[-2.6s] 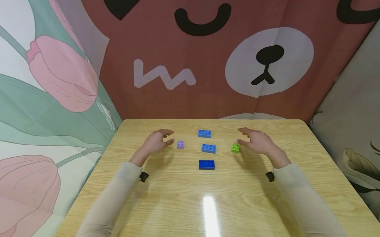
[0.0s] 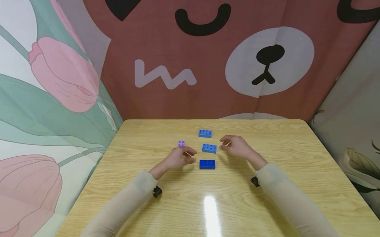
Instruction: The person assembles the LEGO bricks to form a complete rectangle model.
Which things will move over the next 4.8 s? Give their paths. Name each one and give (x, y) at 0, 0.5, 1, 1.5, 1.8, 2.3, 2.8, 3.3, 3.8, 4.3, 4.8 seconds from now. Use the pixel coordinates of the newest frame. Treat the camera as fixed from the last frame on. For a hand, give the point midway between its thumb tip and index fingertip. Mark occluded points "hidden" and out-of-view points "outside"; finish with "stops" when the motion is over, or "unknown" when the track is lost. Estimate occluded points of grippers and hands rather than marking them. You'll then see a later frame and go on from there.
dark blue long LEGO brick: (207, 165) (207, 165) (207, 165) (208, 165) (207, 165) (205, 162) (202, 159) (200, 157) stops
light blue long LEGO brick: (209, 148) (209, 148) (209, 148) (209, 148) (209, 148) (211, 150) (214, 151) (216, 153) stops
left hand: (197, 157) (201, 160) (204, 162) (205, 164) (205, 164) (202, 162) (199, 159) (197, 157) stops
right hand: (222, 145) (219, 145) (216, 147) (215, 148) (215, 149) (217, 150) (220, 151) (223, 153) stops

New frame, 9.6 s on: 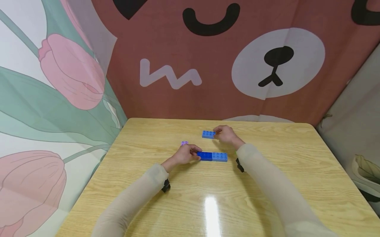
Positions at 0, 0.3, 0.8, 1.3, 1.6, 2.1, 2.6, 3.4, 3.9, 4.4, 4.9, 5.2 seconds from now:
light blue long LEGO brick: (208, 134) (209, 134) (208, 135) (209, 136) (210, 137) (212, 139) (214, 142) (213, 150) (212, 152) stops
right hand: (215, 133) (214, 134) (213, 135) (215, 136) (215, 137) (217, 139) (219, 143) (218, 150) stops

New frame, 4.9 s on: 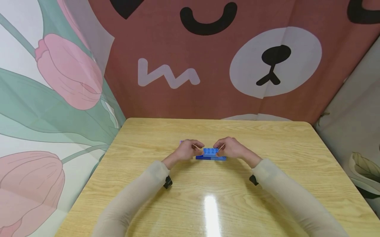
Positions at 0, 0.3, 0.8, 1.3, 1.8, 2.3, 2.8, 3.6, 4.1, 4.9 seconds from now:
right hand: (216, 152) (216, 152) (216, 153) (216, 153) (216, 153) (216, 153) (216, 152) (227, 147) (236, 145) (239, 148)

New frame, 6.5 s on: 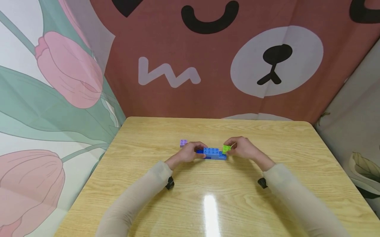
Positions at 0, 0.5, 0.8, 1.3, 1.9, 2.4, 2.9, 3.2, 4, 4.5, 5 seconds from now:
left hand: (208, 153) (209, 153) (209, 152) (208, 153) (209, 153) (209, 153) (208, 152) (204, 150) (189, 140) (186, 142) (187, 144)

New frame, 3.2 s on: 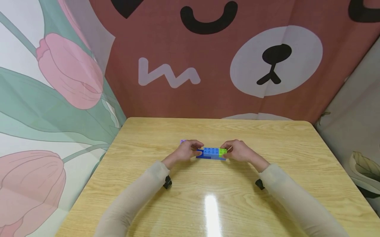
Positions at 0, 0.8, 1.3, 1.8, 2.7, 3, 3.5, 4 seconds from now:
purple square LEGO brick: (182, 141) (184, 142) (184, 143) (185, 144) (190, 145) (193, 146) (199, 150) (200, 151)
left hand: (204, 150) (189, 140) (186, 142) (187, 144) (192, 145) (196, 146) (201, 150) (203, 151)

